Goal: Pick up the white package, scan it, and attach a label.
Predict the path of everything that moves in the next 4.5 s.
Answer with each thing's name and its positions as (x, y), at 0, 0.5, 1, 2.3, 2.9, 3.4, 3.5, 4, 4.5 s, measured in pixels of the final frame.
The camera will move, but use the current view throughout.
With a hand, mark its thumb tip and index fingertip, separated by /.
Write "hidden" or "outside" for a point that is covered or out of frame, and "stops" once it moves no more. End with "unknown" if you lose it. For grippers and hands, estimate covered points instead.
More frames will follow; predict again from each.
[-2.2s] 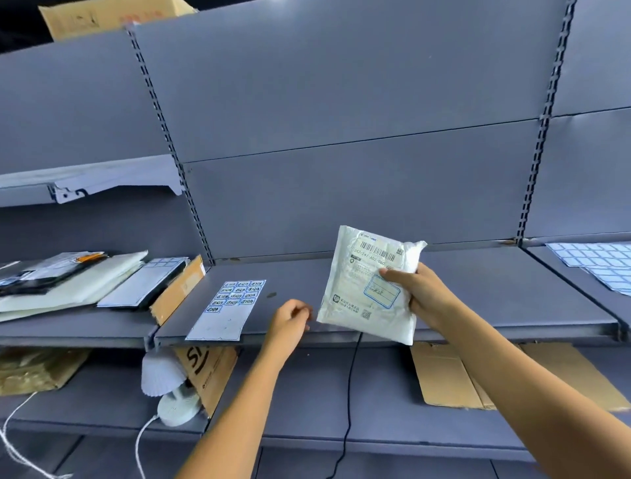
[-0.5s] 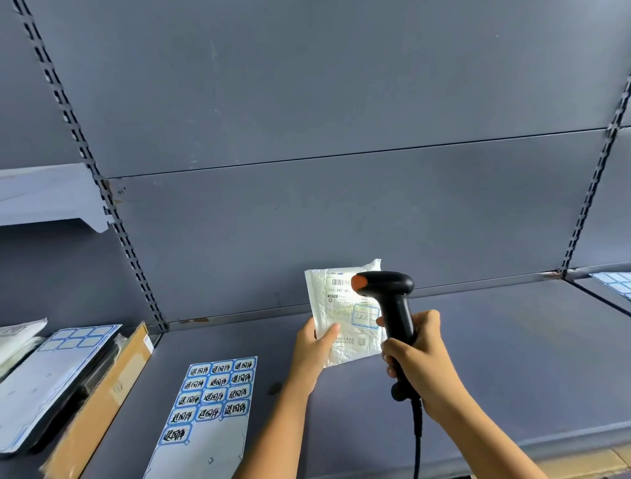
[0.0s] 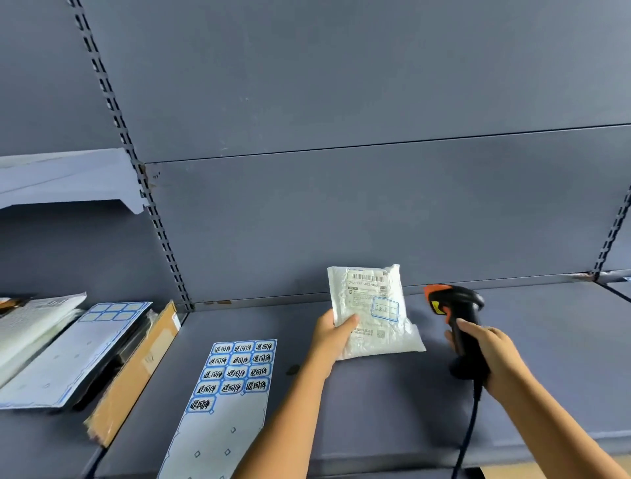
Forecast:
white plastic mailer package: (371, 311) (364, 328) (358, 342) stops
black and orange barcode scanner: (463, 324) (452, 319) (441, 323) stops
small blue-bordered label sticker: (201, 405) (201, 405) (201, 405) (201, 405) (201, 405) (189, 417) (187, 417) (195, 384) (293, 328)
left hand: (359, 315)/(359, 310) (348, 329)/(350, 325) (318, 346)/(310, 352) (215, 405)/(200, 403) (209, 406)/(205, 408) (197, 402)/(193, 416) (194, 403)/(192, 416) (181, 386)/(186, 394) (287, 322)/(285, 332)
right hand: (455, 324)/(450, 329) (434, 328)/(456, 311) (336, 351)/(335, 338) (218, 398)/(205, 378) (219, 398)/(208, 376) (219, 398)/(207, 377) (219, 398)/(206, 375) (226, 382)/(225, 381) (295, 320)/(294, 337)

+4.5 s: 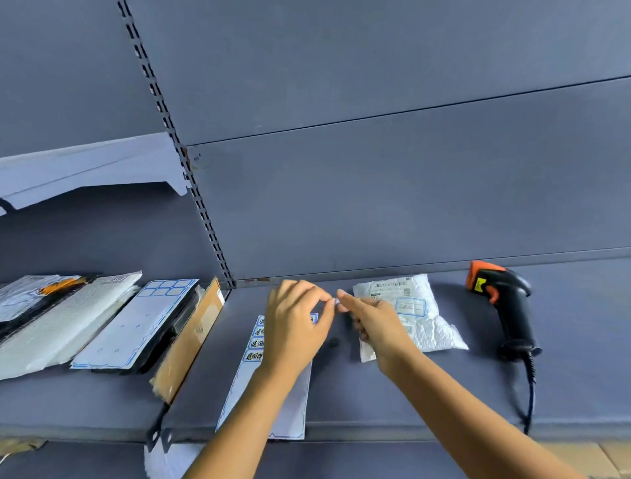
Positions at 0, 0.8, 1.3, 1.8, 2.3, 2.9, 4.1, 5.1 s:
small blue-bordered label sticker: (335, 301) (423, 268) (425, 278) (432, 280) (424, 287) (418, 293) (423, 292) (428, 277)
left hand: (329, 294)/(327, 304) (403, 311)/(394, 305) (418, 336)/(405, 316) (427, 337)/(413, 320) (412, 309)/(411, 301) (409, 332)/(410, 304) (418, 324)/(430, 305) (389, 300)/(397, 283)
right hand: (337, 293)/(337, 310) (425, 281)/(427, 284) (433, 289)/(430, 293) (448, 284)/(447, 295) (443, 287)/(446, 297) (434, 289)/(442, 300) (446, 290)/(445, 305) (426, 313)/(426, 310)

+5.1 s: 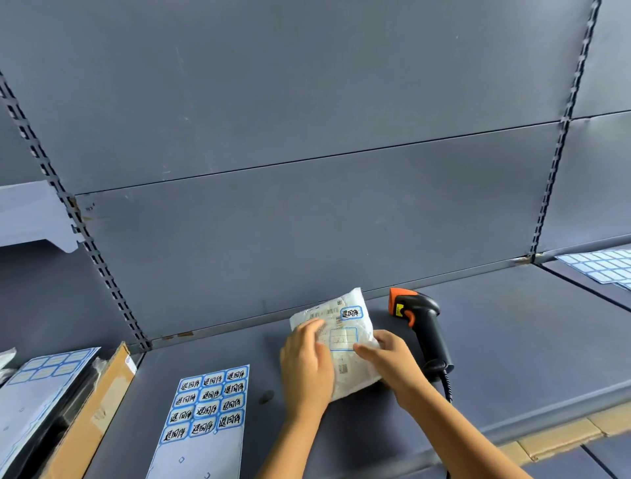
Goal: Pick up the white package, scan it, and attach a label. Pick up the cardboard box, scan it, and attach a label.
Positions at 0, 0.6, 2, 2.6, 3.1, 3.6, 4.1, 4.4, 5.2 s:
white plastic mailer package: (338, 344) (498, 354) hidden outside outside outside outside outside outside
small blue-bordered label sticker: (351, 313) (532, 317) hidden outside outside outside outside outside outside
left hand: (317, 341)/(324, 322) (394, 379)/(416, 385) outside outside outside outside outside outside outside
right hand: (354, 347)/(354, 344) (552, 380)/(553, 367) unknown

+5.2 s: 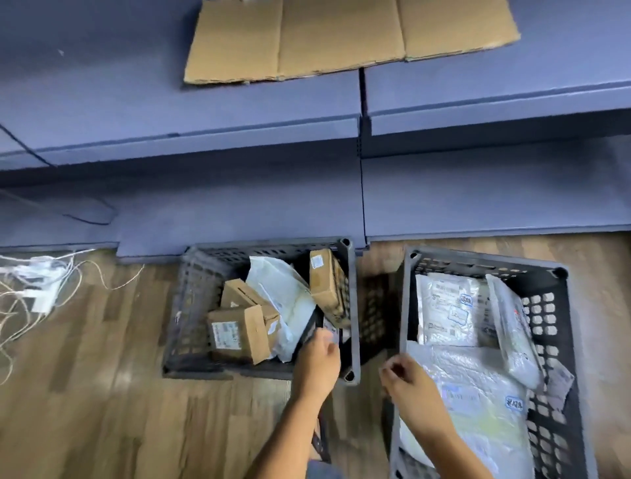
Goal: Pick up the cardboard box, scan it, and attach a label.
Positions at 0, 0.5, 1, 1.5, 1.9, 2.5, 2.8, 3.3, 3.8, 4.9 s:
flat cardboard box with shipping label: (239, 334) (239, 334) (235, 332) (229, 332) (217, 289) outside hidden hidden hidden outside
left hand: (329, 341)/(333, 336) (244, 330)/(249, 330) (218, 325)/(222, 329) (207, 329)/(213, 331) (165, 315)/(176, 315) outside outside unknown
right hand: (383, 371)/(382, 377) (260, 339)/(268, 336) (228, 329)/(255, 306) (219, 320)/(234, 304) (213, 281)/(234, 266) outside unknown

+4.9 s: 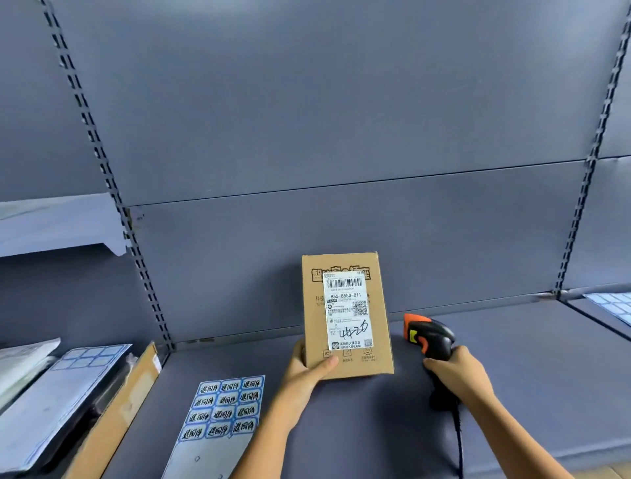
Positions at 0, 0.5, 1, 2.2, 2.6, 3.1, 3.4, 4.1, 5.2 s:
black and orange barcode scanner: (437, 351) (408, 314) (400, 317) (443, 337) (442, 348) stops
flat cardboard box with shipping label: (346, 314) (348, 311) (349, 309) (349, 310) (349, 309) (353, 313) (354, 337) (358, 360) (358, 363)
left hand: (341, 365)/(322, 339) (344, 359)/(325, 333) (345, 351)/(324, 330) (345, 351)/(320, 332) (345, 350)/(320, 329) (352, 352)/(331, 342) (339, 368)/(338, 368) (238, 393)/(247, 392) (239, 422)/(246, 385)
right hand: (426, 364)/(444, 363) (393, 332)/(405, 312) (388, 338)/(401, 318) (429, 339)/(435, 344) (431, 347)/(443, 357) (411, 322)/(422, 307) (384, 331)/(382, 309) (383, 347)/(382, 349) (256, 403)/(258, 404)

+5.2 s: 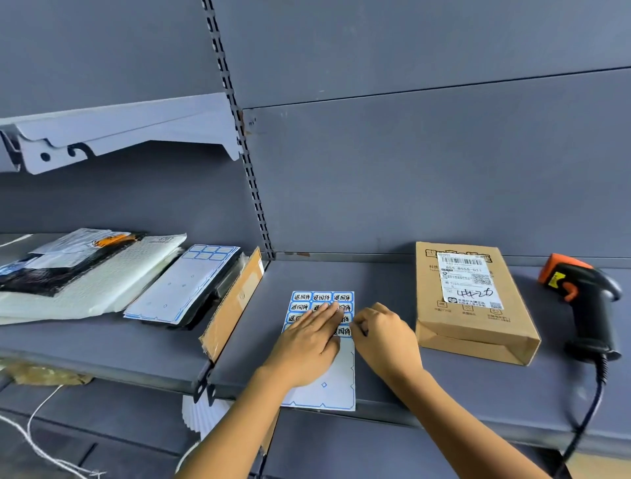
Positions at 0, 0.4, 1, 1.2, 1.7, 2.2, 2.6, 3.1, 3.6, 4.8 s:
left hand: (338, 329)/(344, 299) (338, 329)/(343, 299) (338, 328)/(343, 300) (338, 328)/(343, 300) (339, 328)/(344, 300) (345, 332)/(352, 318) (353, 332)/(352, 319) (356, 333)/(351, 329) (347, 336)/(345, 324) (338, 327)/(342, 328)

